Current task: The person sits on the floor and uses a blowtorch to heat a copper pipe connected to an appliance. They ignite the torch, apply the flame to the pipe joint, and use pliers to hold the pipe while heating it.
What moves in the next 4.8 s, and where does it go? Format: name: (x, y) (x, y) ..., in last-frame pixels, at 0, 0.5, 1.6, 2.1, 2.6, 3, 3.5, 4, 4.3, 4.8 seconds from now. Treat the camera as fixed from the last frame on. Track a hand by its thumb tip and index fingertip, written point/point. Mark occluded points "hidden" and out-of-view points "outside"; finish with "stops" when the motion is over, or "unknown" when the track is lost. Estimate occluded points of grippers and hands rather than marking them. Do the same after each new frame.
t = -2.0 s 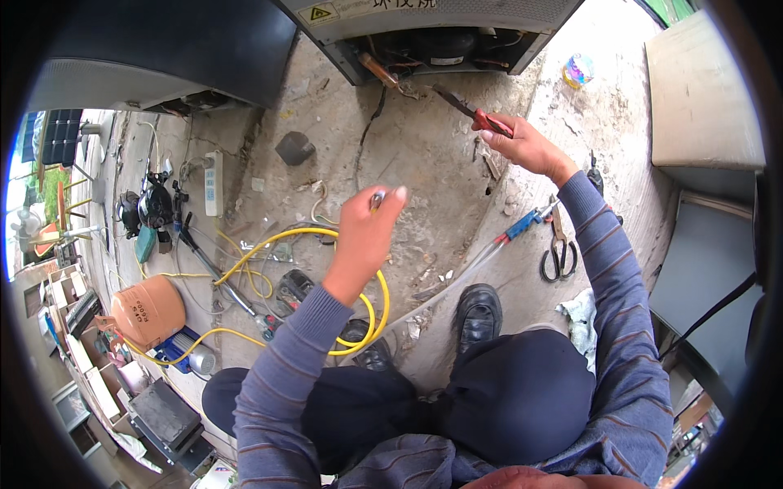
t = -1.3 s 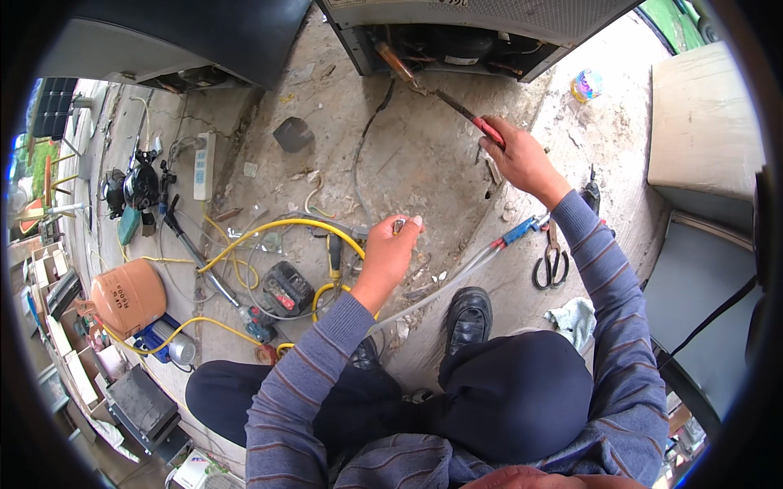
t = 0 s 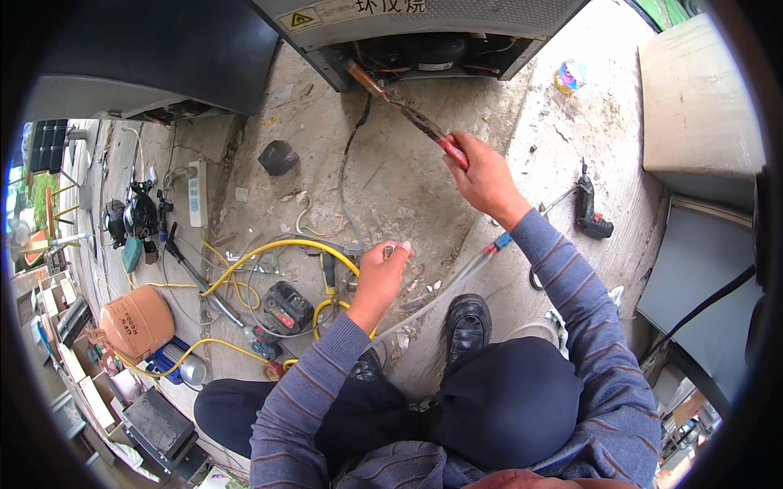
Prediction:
red-handled pliers: (440, 138) (443, 139) (430, 145) (433, 145) (436, 144) (434, 144) (425, 146) (422, 145) (439, 129) (438, 123)
right hand: (449, 159)/(454, 138) (448, 159)/(452, 142) (443, 171)/(446, 158) (444, 171)/(447, 157) (446, 170)/(449, 154) (444, 170)/(447, 155) (431, 173)/(436, 165) (431, 171)/(434, 164) (457, 151)/(450, 144) (458, 143)/(454, 137)

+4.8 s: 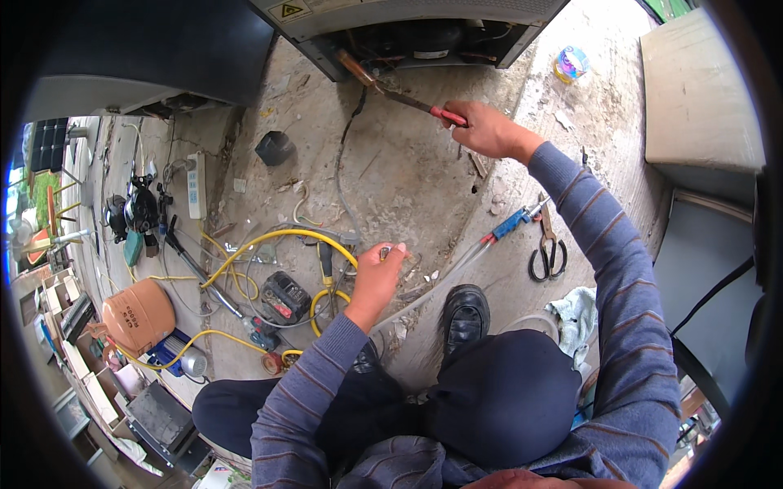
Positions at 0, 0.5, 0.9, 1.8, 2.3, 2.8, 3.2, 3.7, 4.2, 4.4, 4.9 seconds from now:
red-handled pliers: (434, 111) (413, 133) (414, 131) (409, 137) (407, 138) (406, 138) (411, 136) (412, 134) (422, 133) (424, 131) (431, 138)
yellow lighter: (384, 253) (385, 254) (385, 255) (385, 248) (393, 169) (369, 213) (349, 246) (347, 301) stops
left hand: (403, 245)/(407, 258) (405, 247)/(407, 257) (404, 247)/(407, 259) (406, 239)/(409, 247) (421, 153)/(414, 150) (394, 199)/(392, 200) (369, 238)/(371, 242) (365, 299)/(364, 305) stops
right hand: (455, 131)/(450, 125) (421, 159)/(420, 154) (430, 154)/(430, 143) (417, 163)/(416, 156) (404, 163)/(406, 160) (412, 170)/(405, 166) (416, 163)/(413, 154) (421, 158)/(425, 148) (433, 157)/(437, 147) (436, 155)/(439, 144) (448, 163)/(442, 145)

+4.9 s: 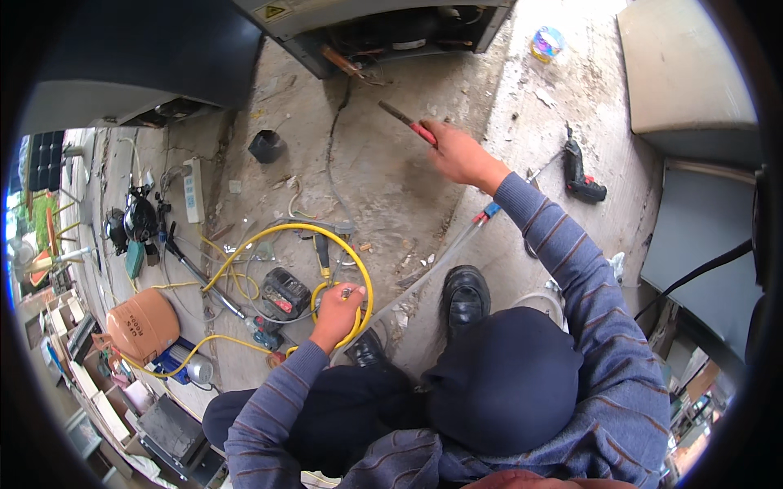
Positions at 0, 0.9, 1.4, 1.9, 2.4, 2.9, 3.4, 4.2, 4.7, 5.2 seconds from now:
red-handled pliers: (414, 125) (503, 268) (504, 272) (504, 272) (504, 272) (504, 272) (513, 277) (581, 190) (567, 224) (534, 213)
yellow lighter: (345, 293) (402, 265) (425, 268) (423, 271) (415, 268) (406, 264) (404, 265) (406, 293) (425, 313) (436, 313)
blue-handled blowtorch with hoses: (492, 210) (492, 210) (492, 210) (511, 199) (507, 205) (504, 205) (498, 203) (487, 231) (497, 248) (499, 243)
left hand: (364, 291)/(364, 295) (417, 266)/(411, 264) (439, 270)/(429, 263) (437, 275)/(428, 272) (431, 274)/(432, 278) (424, 269)/(423, 273) (422, 269)/(420, 273) (419, 299)/(417, 302) (436, 321)/(429, 322) (450, 320)/(428, 317)
right hand: (432, 147)/(425, 131) (507, 277)/(515, 260) (491, 202)/(492, 223) (482, 206)/(490, 225) (513, 240)/(513, 245) (530, 275)/(542, 265) (514, 294)/(520, 282) (567, 201)/(562, 213) (548, 238)/(547, 235) (521, 234)/(519, 231)

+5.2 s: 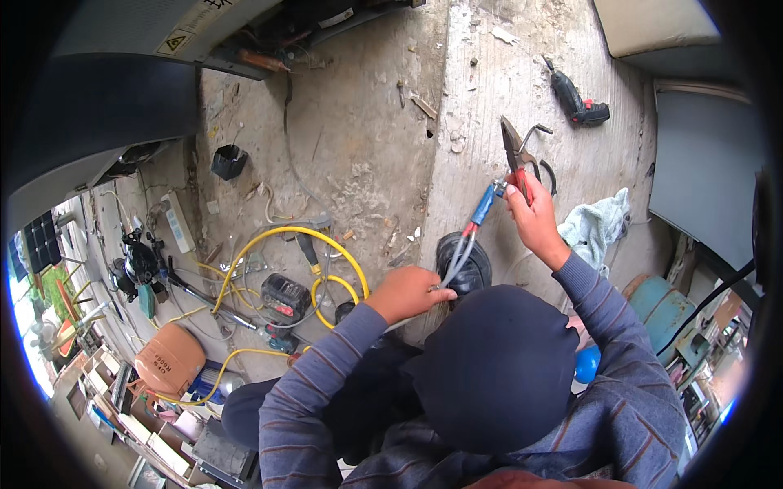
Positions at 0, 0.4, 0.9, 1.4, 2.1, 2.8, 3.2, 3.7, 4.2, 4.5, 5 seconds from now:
red-handled pliers: (516, 165) (454, 140) (443, 124) (446, 124) (481, 183) (472, 145) (463, 133) (518, 163) (520, 221) stops
yellow lighter: (434, 287) (414, 267) (411, 270) (411, 270) (407, 164) (402, 195) (383, 226) (406, 233) (450, 228) (478, 225) (440, 192)
blue-handled blowtorch with hoses: (485, 204) (467, 204) (472, 201) (470, 202) (472, 192) (472, 192) (472, 192) (472, 192) (479, 191) (490, 210) (446, 208)
left hand: (449, 292)/(428, 293) (431, 268)/(409, 272) (427, 270)/(412, 276) (425, 268)/(414, 271) (437, 153)/(438, 148) (426, 185)/(427, 187) (404, 218)/(407, 218) (421, 231)/(416, 224) (466, 212)/(453, 201) (491, 228)/(482, 222) (450, 193)/(446, 170)
right hand: (508, 189)/(506, 186) (458, 151)/(445, 166) (446, 130)/(436, 144) (446, 132)/(435, 149) (486, 204)/(490, 194) (469, 162)/(461, 173) (468, 145)/(456, 158) (508, 187)/(506, 193) (509, 239)/(531, 226) (500, 194)/(485, 204) (440, 201)/(439, 219)

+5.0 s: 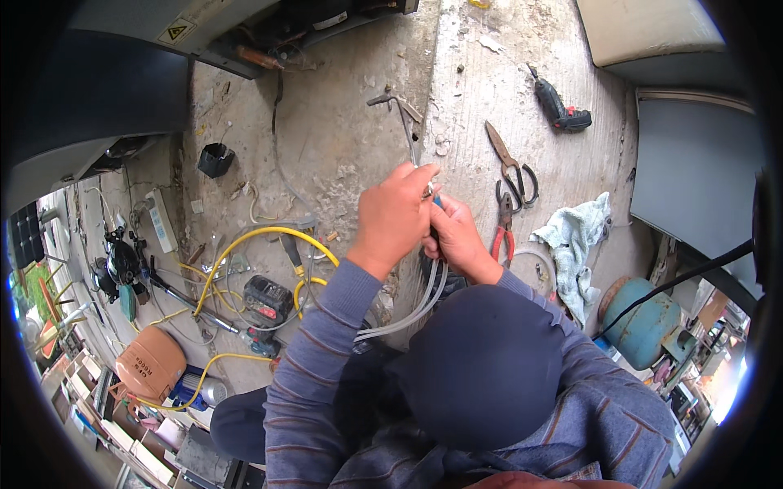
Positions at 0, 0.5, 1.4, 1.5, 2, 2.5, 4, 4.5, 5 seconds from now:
yellow lighter: (427, 192) (381, 173) (291, 154) (289, 152) (315, 199) (329, 188) (321, 199) (389, 223) (378, 200)
blue-handled blowtorch with hoses: (436, 202) (418, 199) (350, 206) (346, 204) (355, 197) (355, 198) (359, 198) (396, 149) (378, 142)
left hand: (437, 192)/(433, 170) (396, 176)/(384, 164) (276, 146)/(304, 152) (275, 147)/(300, 151) (329, 190)/(322, 184) (348, 177)/(337, 170) (337, 183)/(325, 178) (403, 210)/(421, 217) (393, 181)/(409, 178)
right hand: (426, 201)/(425, 219) (411, 195)/(413, 213) (348, 201)/(342, 212) (344, 203)/(340, 213) (346, 197)/(357, 213) (346, 194)/(350, 210) (346, 194)/(349, 210) (376, 146)/(382, 161) (358, 141)/(370, 162)

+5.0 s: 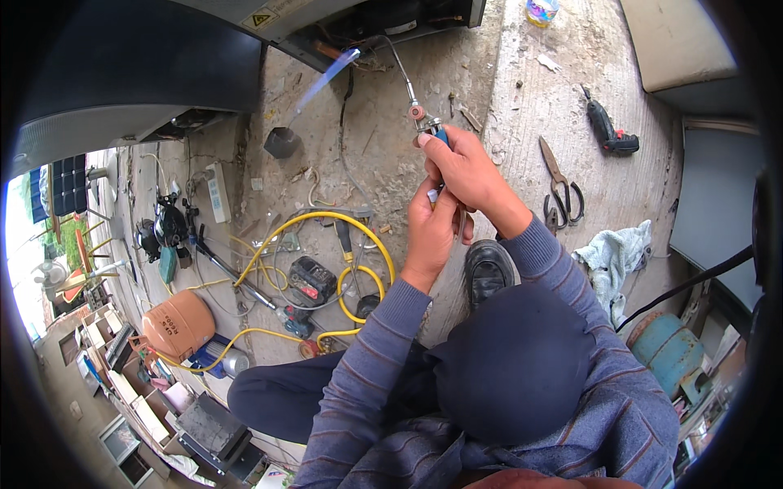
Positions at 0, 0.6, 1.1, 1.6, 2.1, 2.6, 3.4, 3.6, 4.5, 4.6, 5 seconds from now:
red-handled pliers: (551, 218) (551, 218) (551, 218) (568, 228) (549, 148) (543, 131) (521, 192) (507, 207) (458, 151) (449, 141) (437, 92)
yellow lighter: (433, 196) (415, 230) (439, 242) (439, 251) (440, 251) (438, 250) (410, 224) (406, 223) (407, 219) (405, 212) (421, 187)
blue-handled blowtorch with hoses: (440, 137) (421, 192) (448, 210) (447, 221) (450, 222) (447, 227) (417, 200) (413, 199) (422, 185) (421, 180) (433, 150)
left hand: (449, 179)/(463, 179) (436, 214)/(442, 204) (462, 231)/(459, 222) (466, 236)/(460, 232) (469, 240)/(462, 234) (469, 242)/(460, 235) (447, 209)/(436, 205) (444, 208)/(435, 203) (428, 199)/(437, 199) (425, 193)/(435, 195) (434, 163)/(453, 181)
right hand: (421, 140)/(430, 160) (501, 156)/(504, 160) (557, 206)/(573, 198) (530, 272)/(552, 258) (519, 175)/(505, 185) (518, 162)/(502, 175) (501, 233)/(508, 224) (496, 240)/(503, 228) (456, 189)/(462, 193) (446, 177)/(452, 183) (426, 138)/(440, 134)

